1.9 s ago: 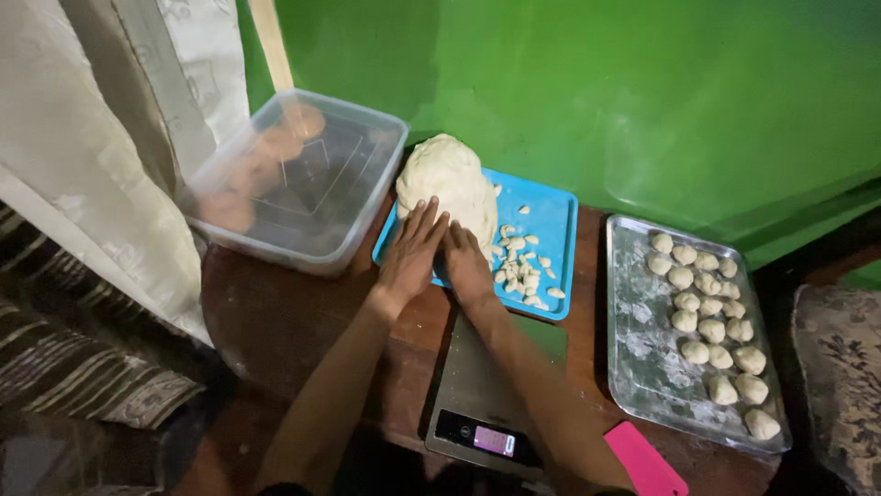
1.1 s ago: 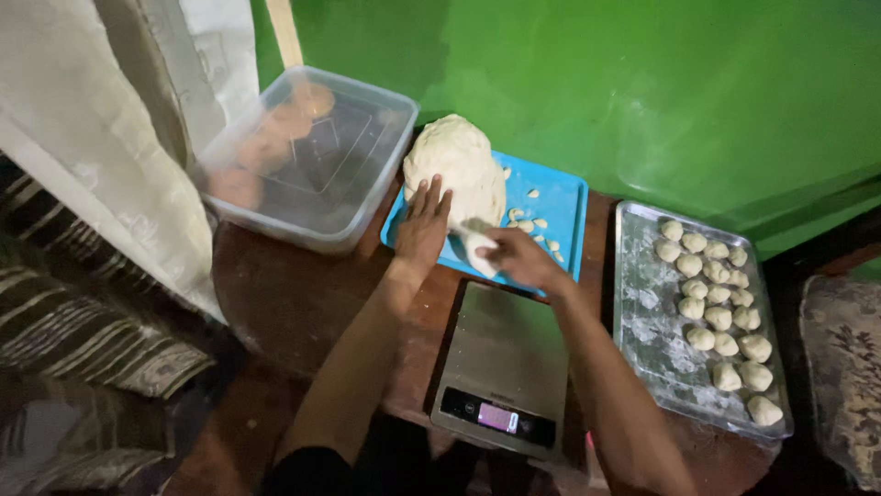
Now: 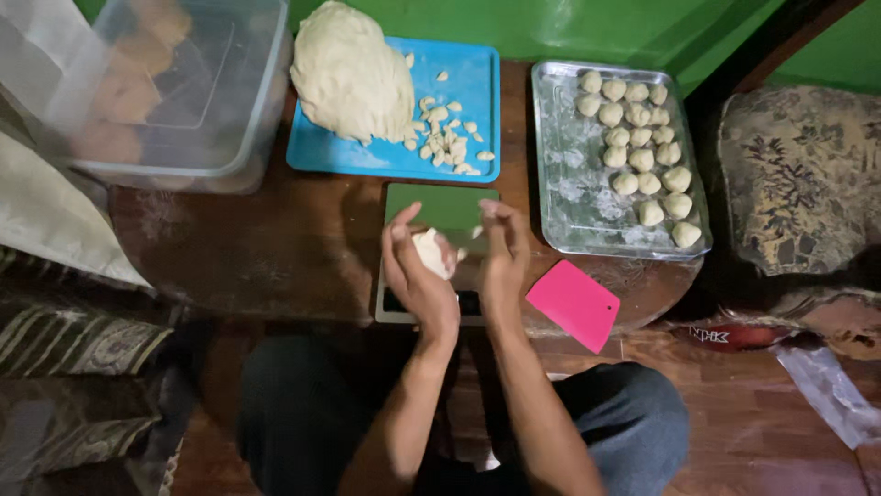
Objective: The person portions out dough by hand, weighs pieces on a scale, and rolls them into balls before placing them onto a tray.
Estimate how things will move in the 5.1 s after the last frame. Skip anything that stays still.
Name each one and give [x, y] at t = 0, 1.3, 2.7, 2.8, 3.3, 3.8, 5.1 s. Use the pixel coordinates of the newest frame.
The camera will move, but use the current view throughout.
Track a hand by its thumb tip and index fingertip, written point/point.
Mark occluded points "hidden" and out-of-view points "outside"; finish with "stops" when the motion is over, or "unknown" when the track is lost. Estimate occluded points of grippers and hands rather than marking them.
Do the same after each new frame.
small dough ball: [431, 254] hidden [453, 225] [440, 229] [434, 258] stops
pink dough scraper: [574, 303] [574, 303] [574, 303] [574, 303] [564, 306] [573, 301] [462, 189]
left hand: [399, 235]/[425, 218] [497, 276]/[490, 202] [388, 220]/[384, 189] [394, 232]/[388, 201] [384, 261]/[385, 256] [413, 276]/[416, 273] [438, 267]/[427, 248]
right hand: [491, 222]/[486, 214] [483, 228]/[453, 217] [450, 242]/[440, 221] [447, 253]/[437, 216] [562, 279]/[569, 266] [575, 333]/[630, 321] [471, 210]/[479, 197]

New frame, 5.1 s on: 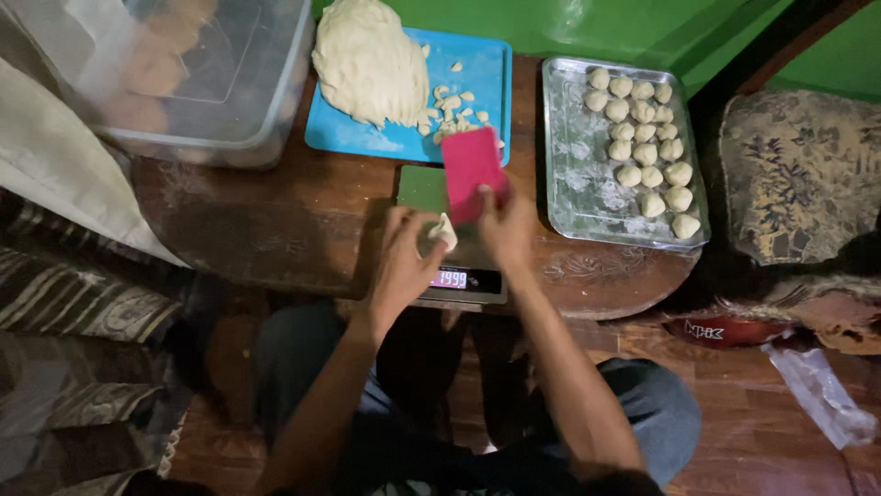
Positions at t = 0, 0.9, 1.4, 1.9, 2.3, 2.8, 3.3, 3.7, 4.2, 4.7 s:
small dough ball: [443, 234] [442, 239] [442, 239] [442, 239] [444, 240] [429, 212] [448, 236] [448, 236] [450, 238] hidden
pink dough scraper: [474, 174] [606, 243] [611, 248] [586, 249] [549, 245] [554, 251] [554, 253] [550, 253] [491, 240] [448, 185]
left hand: [448, 247]/[438, 228] [526, 266]/[535, 256] [485, 141]/[505, 125] [407, 205]/[409, 209] [453, 268]/[438, 233] [426, 208]/[438, 202] [414, 219]/[419, 210] [407, 231]/[411, 224] [452, 263]/[449, 235] [438, 268]/[440, 240]
right hand: [482, 193]/[490, 182] [622, 274]/[616, 266] [618, 280]/[618, 274] [597, 277]/[594, 268] [563, 269]/[561, 254] [570, 276]/[568, 261] [569, 278]/[568, 262] [567, 278]/[565, 262] [491, 273]/[499, 259] [453, 240]/[459, 219]

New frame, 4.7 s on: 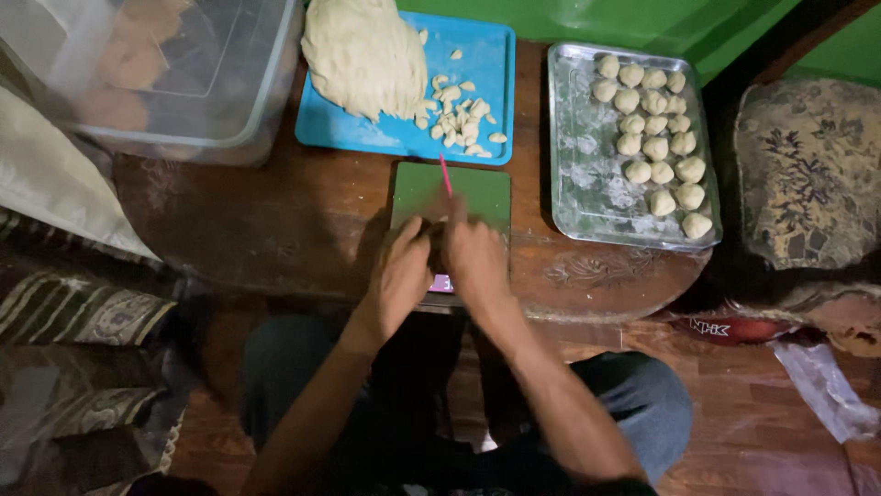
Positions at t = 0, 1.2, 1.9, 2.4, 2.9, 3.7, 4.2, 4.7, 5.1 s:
pink dough scraper: [446, 182] [575, 241] [544, 252] [459, 222] [498, 174] [580, 243] [575, 255] [552, 283] [548, 286]
left hand: [436, 269]/[437, 240] [463, 118]/[470, 100] [419, 259]/[417, 240] [444, 258]/[450, 235] [435, 230]/[429, 207] [423, 158]/[426, 149] [394, 245]/[393, 245] [422, 247]/[424, 242] [469, 216]/[460, 192]
right hand: [451, 240]/[457, 218] [591, 268]/[588, 258] [559, 277]/[560, 262] [478, 277]/[473, 240] [510, 194]/[514, 183] [597, 269]/[593, 260] [592, 279]/[588, 266] [575, 300]/[581, 287] [577, 303]/[577, 288]

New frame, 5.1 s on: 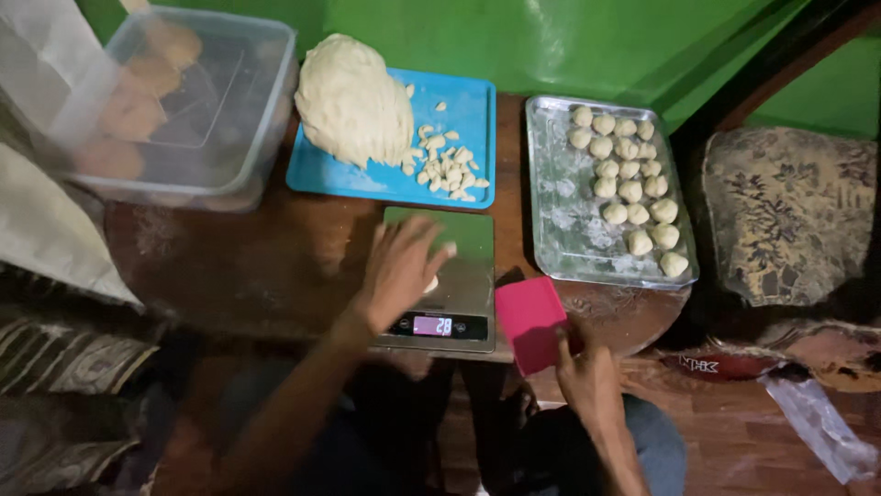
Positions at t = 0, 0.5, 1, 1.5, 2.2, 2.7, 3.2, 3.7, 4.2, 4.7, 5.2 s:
small dough ball: [431, 284] [431, 284] [431, 284] [430, 284] [419, 271] [411, 261] [417, 247] [429, 259] stops
pink dough scraper: [533, 324] [530, 301] [535, 303] [532, 302] [536, 302] [539, 299] [552, 282] [557, 272] [525, 230] [529, 218] [544, 216]
left hand: [454, 256]/[445, 232] [458, 176]/[465, 180] [445, 192]/[444, 174] [437, 295]/[440, 272] [377, 234]/[399, 253] [385, 238]/[427, 251] [434, 259]/[434, 244] [407, 247]/[414, 237] [371, 259]/[371, 259] [401, 248]/[405, 244] [419, 181]/[428, 175]
right hand: [562, 340]/[562, 325] [562, 318]/[560, 301] [568, 320]/[561, 313] [562, 316]/[555, 316] [565, 323]/[559, 310] [566, 318]/[565, 305] [573, 321]/[577, 307] [578, 316]/[579, 306] [549, 271]/[550, 264] [550, 259]/[551, 255] [564, 257]/[563, 252]

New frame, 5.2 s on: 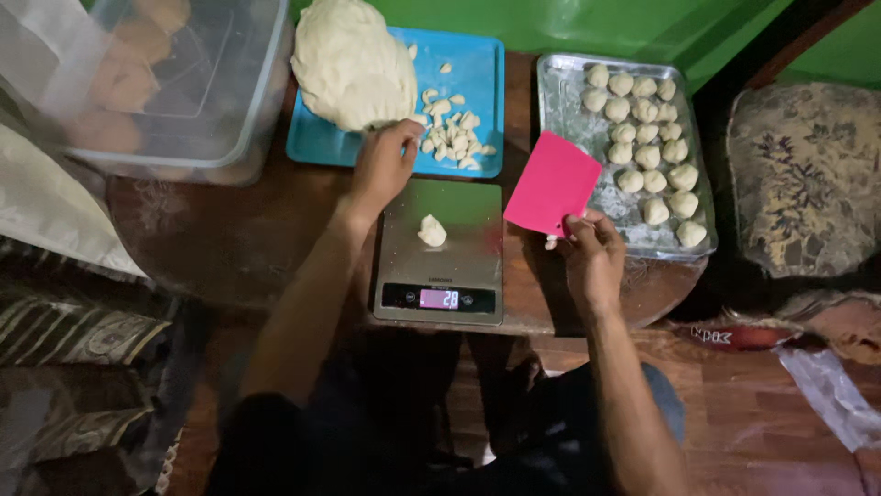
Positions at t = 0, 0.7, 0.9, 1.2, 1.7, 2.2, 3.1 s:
small dough ball: [432, 231] [432, 231] [432, 231] [432, 231] [437, 236] [388, 220] [435, 253]
pink dough scraper: [553, 185] [545, 186] [548, 187] [541, 190] stops
tiny dough scrap: hidden hidden [411, 80] [407, 195] hidden hidden hidden
left hand: [421, 150]/[430, 143] [421, 120]/[424, 120] [432, 94]/[425, 89] [411, 204]/[416, 186] [434, 241]/[441, 227] [385, 183]/[409, 198] [404, 200]/[410, 202]

